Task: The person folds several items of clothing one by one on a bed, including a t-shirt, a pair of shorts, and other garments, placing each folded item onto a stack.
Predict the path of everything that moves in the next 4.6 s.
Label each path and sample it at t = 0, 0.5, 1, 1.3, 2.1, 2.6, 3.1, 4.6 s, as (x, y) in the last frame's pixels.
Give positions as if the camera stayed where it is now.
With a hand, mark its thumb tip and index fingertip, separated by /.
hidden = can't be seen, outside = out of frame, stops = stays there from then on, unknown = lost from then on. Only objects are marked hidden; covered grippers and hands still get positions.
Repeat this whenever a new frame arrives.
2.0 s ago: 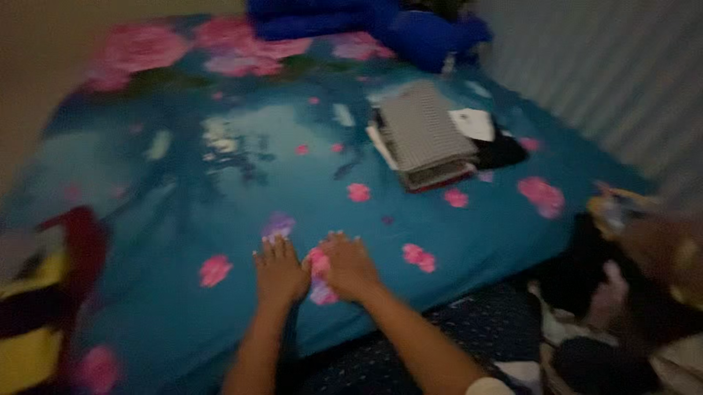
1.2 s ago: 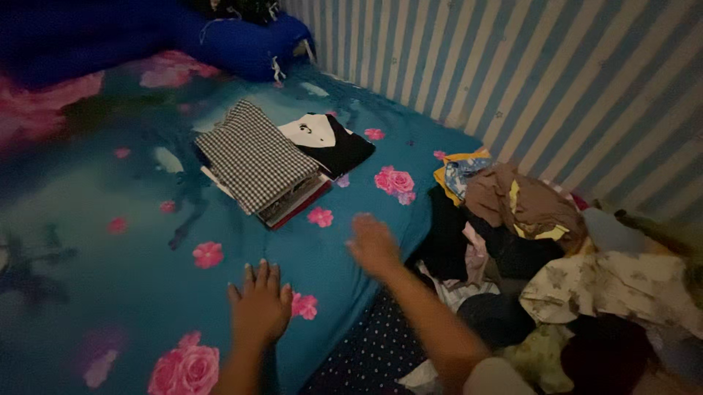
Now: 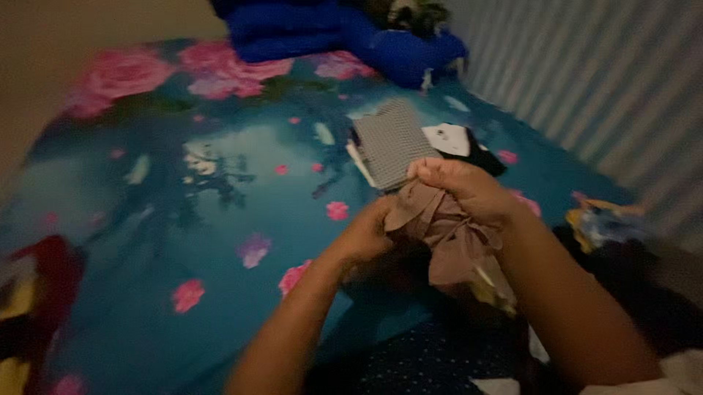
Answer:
brown t-shirt with yellow lion print: (445, 241) (307, 220) (77, 141) (213, 249) (258, 269) (245, 267) (270, 318) (299, 315)
left hand: (408, 240)/(413, 205) (166, 189)/(172, 169) outside (199, 372)/(204, 365) outside (264, 374)/(257, 315) outside (156, 277)/(154, 269)
right hand: (426, 167)/(415, 176) (377, 142)/(381, 151) (328, 67)/(308, 53) (366, 175)/(366, 175) (405, 222)/(411, 218) (289, 354)/(287, 355) (426, 344)/(424, 354) (416, 255)/(423, 234)

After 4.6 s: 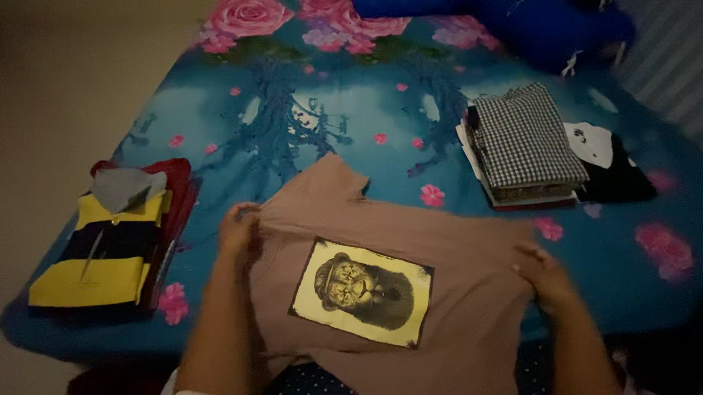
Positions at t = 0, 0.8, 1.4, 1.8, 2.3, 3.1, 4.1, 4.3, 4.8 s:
brown t-shirt with yellow lion print: (379, 291) (319, 84) (338, 228) (338, 234) (343, 246) stops
left hand: (258, 217)/(257, 209) (83, 56)/(81, 47) (204, 288)/(206, 281) (189, 301)/(192, 291) (265, 278)/(261, 277) (320, 280)/(281, 263) (329, 275)/(306, 246) (285, 248)/(252, 233) (284, 215)/(264, 201)
right hand: (513, 266)/(525, 245) (561, 73)/(554, 65) (482, 260)/(474, 250) (495, 260)/(481, 229) (427, 251)/(439, 220) (400, 269)/(423, 249) (397, 258)/(413, 233) (405, 242)/(422, 216) (404, 211)/(414, 192)

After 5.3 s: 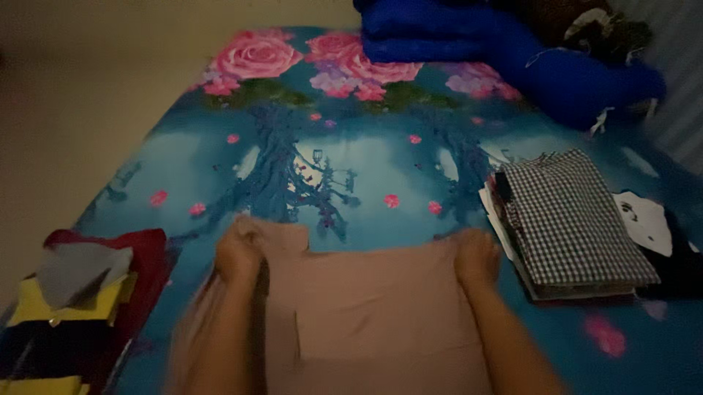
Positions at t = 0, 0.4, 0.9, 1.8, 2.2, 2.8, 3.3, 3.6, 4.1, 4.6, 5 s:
brown t-shirt with yellow lion print: (357, 318) (370, 311) (368, 305) (368, 305) (394, 318) (394, 319) (382, 327) (383, 328) (368, 331) stops
left hand: (254, 233)/(245, 225) (266, 223)/(258, 213) outside/(361, 354) outside (187, 361)/(217, 338) (193, 361)/(246, 348) (200, 389)/(206, 342) outside/(216, 358) (331, 353)/(325, 319) (291, 305)/(272, 277) (271, 257)/(241, 240)
right hand: (465, 239)/(468, 235) (476, 242)/(484, 229) (498, 330)/(499, 309) outside/(451, 381) (301, 344)/(329, 322) (306, 336)/(310, 326) outside outside (334, 335)/(339, 310) (442, 300)/(452, 273) (463, 259)/(466, 239)

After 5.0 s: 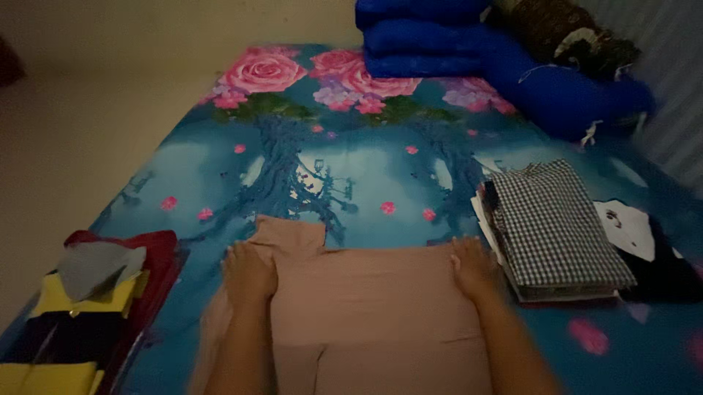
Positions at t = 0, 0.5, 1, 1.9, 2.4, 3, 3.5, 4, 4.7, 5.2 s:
brown t-shirt with yellow lion print: (362, 318) (363, 322) (364, 361) (365, 366) (368, 375) (368, 375) (363, 365) (419, 362) (331, 379) (330, 365)
left hand: (271, 256)/(244, 241) (259, 246)/(253, 245) (210, 322)/(219, 306) (207, 369)/(209, 357) (358, 330)/(359, 322) (398, 358)/(363, 312) (395, 349)/(362, 311) (446, 354)/(410, 325) (382, 391)/(390, 387) outside/(401, 381)
right hand: (452, 256)/(455, 237) (466, 253)/(465, 251) (530, 340)/(523, 322) (538, 361)/(529, 358) (405, 348)/(416, 332) (394, 345)/(417, 309) (511, 346)/(540, 337) (589, 315)/(587, 316) (266, 336)/(275, 303) (399, 304)/(408, 308)

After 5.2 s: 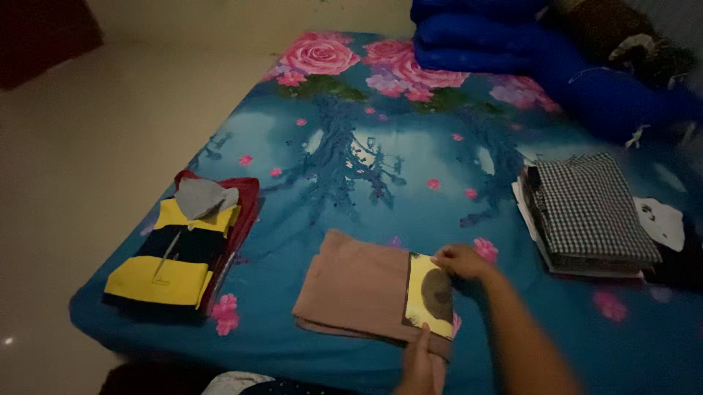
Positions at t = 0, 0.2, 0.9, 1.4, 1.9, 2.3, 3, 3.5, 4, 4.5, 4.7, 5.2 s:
brown t-shirt with yellow lion print: (376, 293) (378, 293) (379, 294) (379, 294) (378, 292) (392, 265) (394, 281) (394, 281) (394, 281) (390, 288) (398, 295) (380, 328)
left hand: (426, 324)/(431, 316) (428, 325)/(433, 322) (414, 270)/(414, 258) (352, 271)/(335, 246) (348, 335)/(355, 300) (320, 236)/(312, 212) (411, 280)/(407, 252) (393, 272)/(373, 246) (379, 291)/(370, 257) (445, 361)/(442, 359) (438, 331)/(444, 333) (353, 355)/(367, 316)
right hand: (435, 259)/(441, 265) (434, 263)/(439, 264) (386, 298)/(400, 266) (408, 282)/(429, 254) (402, 349)/(388, 310) (473, 273)/(470, 265) (404, 281)/(408, 255) (424, 267)/(449, 250) (438, 298)/(452, 271) (447, 305)/(443, 296) (452, 321)/(445, 308) (445, 275)/(393, 284)

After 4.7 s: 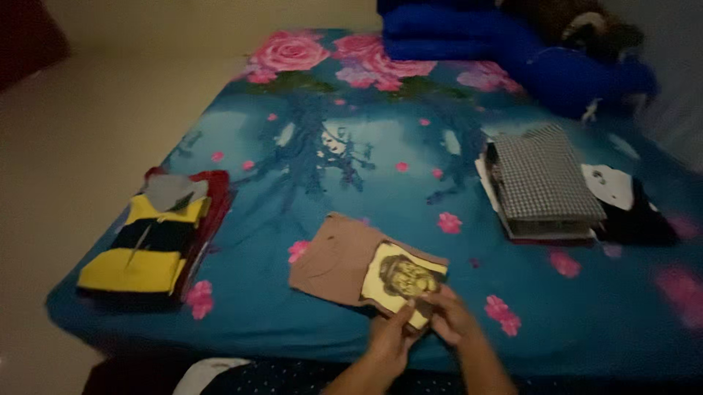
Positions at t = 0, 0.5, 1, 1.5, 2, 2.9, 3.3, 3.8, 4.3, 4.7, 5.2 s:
brown t-shirt with yellow lion print: (368, 272) (346, 298) (169, 221) (145, 234) (126, 233) (124, 220) (124, 220) hidden hidden hidden hidden
left hand: (408, 303)/(415, 305) (321, 324)/(335, 290) (84, 264)/(88, 256) (81, 285)/(79, 288) (88, 275)/(64, 266) (194, 273)/(135, 256) (287, 261)/(265, 242) (403, 284)/(389, 255) (484, 288)/(476, 255) (487, 287)/(483, 256) (491, 287)/(487, 257)
right hand: (422, 294)/(416, 283) (410, 250)/(364, 263) (230, 175)/(223, 162) (201, 207)/(203, 199) (208, 204)/(223, 174) (198, 238)/(208, 205) (312, 252)/(327, 222) (433, 272)/(456, 253) (605, 331)/(652, 331) outside outside

